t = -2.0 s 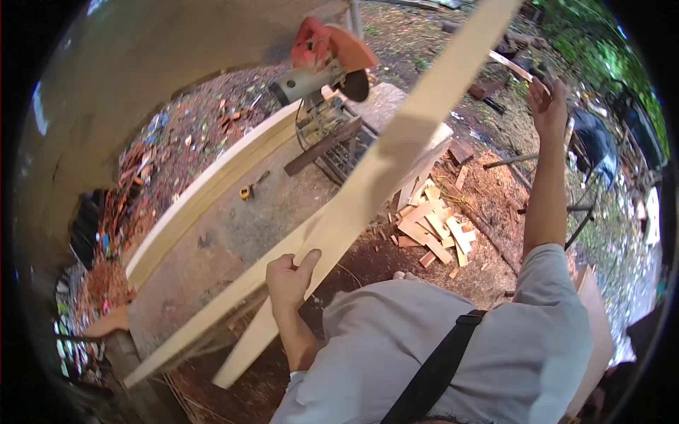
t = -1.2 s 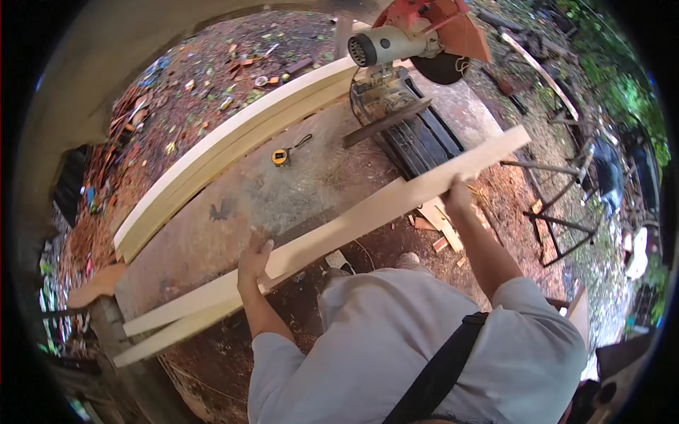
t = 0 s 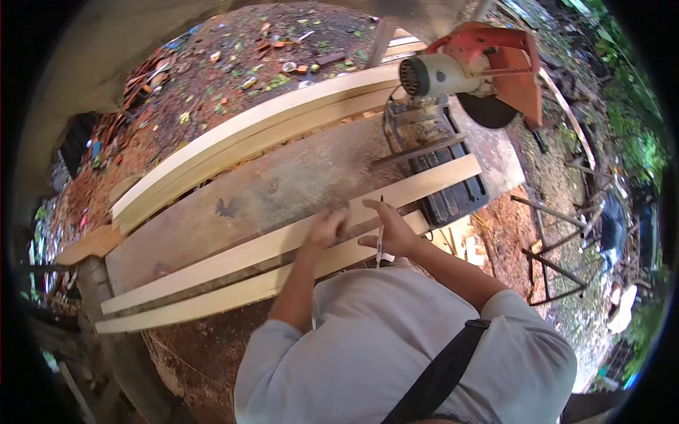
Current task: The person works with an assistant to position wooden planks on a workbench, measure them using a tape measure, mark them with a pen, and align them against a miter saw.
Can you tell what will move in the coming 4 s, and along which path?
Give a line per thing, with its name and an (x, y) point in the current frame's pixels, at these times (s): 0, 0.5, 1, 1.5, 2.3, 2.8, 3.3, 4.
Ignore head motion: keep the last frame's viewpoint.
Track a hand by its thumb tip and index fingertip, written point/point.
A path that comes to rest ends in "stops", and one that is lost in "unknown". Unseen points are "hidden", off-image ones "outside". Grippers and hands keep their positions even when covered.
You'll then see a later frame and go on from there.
yellow and black tape measure: (341, 224) (331, 262) (381, 251) (396, 254) (314, 283) (303, 282) (246, 267) (256, 269)
slim pen: (380, 233) (342, 267) hidden hidden hidden hidden hidden hidden
left hand: (343, 210)/(344, 218) (332, 266)/(326, 263) (196, 314)/(195, 309) (296, 264)/(301, 267) (180, 309)/(185, 307) (178, 301)/(182, 296) (306, 338)/(308, 336) (251, 339)/(255, 341)
right hand: (362, 238)/(366, 206) (335, 280)/(321, 257) (391, 243)/(388, 240) (404, 250)/(408, 250) (322, 268)/(328, 268) (307, 270)/(309, 271) (240, 269)/(241, 266) (246, 276)/(255, 266)

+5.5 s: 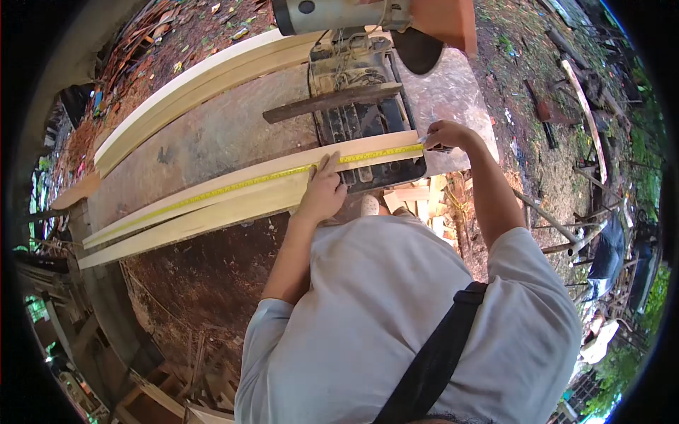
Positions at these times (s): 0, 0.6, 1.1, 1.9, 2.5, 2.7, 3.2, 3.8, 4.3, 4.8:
yellow and black tape measure: (435, 145) (432, 146) (430, 147) (423, 148) (419, 149) (419, 150) (418, 150) (420, 148) (420, 157) (319, 184)
slim pen: (426, 138) (469, 158) (384, 155) (337, 133) (335, 133) (336, 132) (336, 134) (428, 148) (379, 158) (321, 172)
left hand: (343, 186)/(340, 179) (348, 198)/(339, 189) (308, 186)/(305, 179) (297, 188)/(288, 187) (294, 187)/(285, 186) (293, 187)/(285, 185) (294, 188)/(285, 185) (291, 188)/(283, 179) (173, 202)/(182, 198) (141, 233)/(143, 227)
right hand: (427, 145)/(429, 141) (457, 156)/(454, 167) (368, 162)/(366, 160) (318, 155)/(320, 155) (316, 155)/(319, 153) (317, 155)/(320, 154) (316, 154)/(320, 154) (417, 142)/(429, 135) (430, 157)/(433, 157) (345, 182)/(359, 176)

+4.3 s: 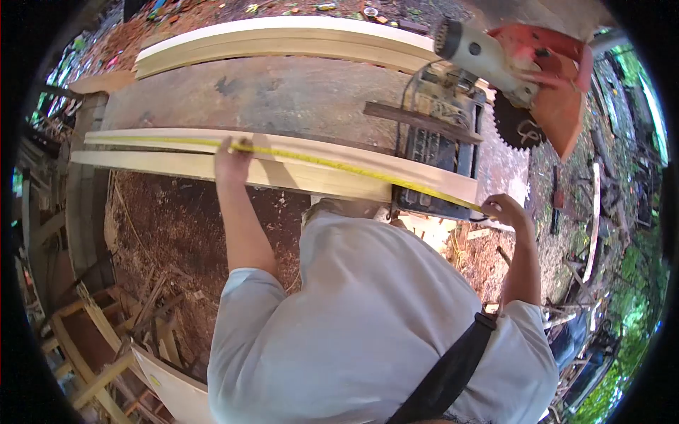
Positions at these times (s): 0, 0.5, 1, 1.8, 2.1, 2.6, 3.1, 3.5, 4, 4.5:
long pale wooden plank: (297, 151) (297, 151) (297, 151) (314, 174) (309, 174) (318, 159) (322, 153) (326, 151) (348, 147) (352, 145)
yellow and black tape measure: (492, 211) (414, 197) (335, 162) (296, 79) stops
slim pen: (446, 191) (401, 182) (343, 172) (434, 191) (424, 200) (463, 188) (483, 184) (495, 181) (643, 179) (619, 156)
red and grey miter saw: (520, 79) (520, 79) (520, 79) (520, 79) (520, 79) (520, 79) (520, 79) (520, 79) (520, 79) (512, 103)
left hand: (227, 138)/(238, 138) (168, 154)/(175, 148) (264, 119)/(274, 118) (306, 84)/(303, 80) (260, 110)/(259, 106) (281, 118)/(265, 120) (310, 113)/(286, 117) (320, 111)/(294, 114) (358, 137)/(347, 120) unknown
right hand: (485, 210)/(486, 210) (417, 200)/(426, 199) (324, 176)/(340, 165) (432, 179)/(447, 182) (422, 193)/(448, 186) (467, 181)/(481, 178) (490, 181)/(498, 174) (492, 178)/(502, 176) (635, 144)/(627, 136) unknown

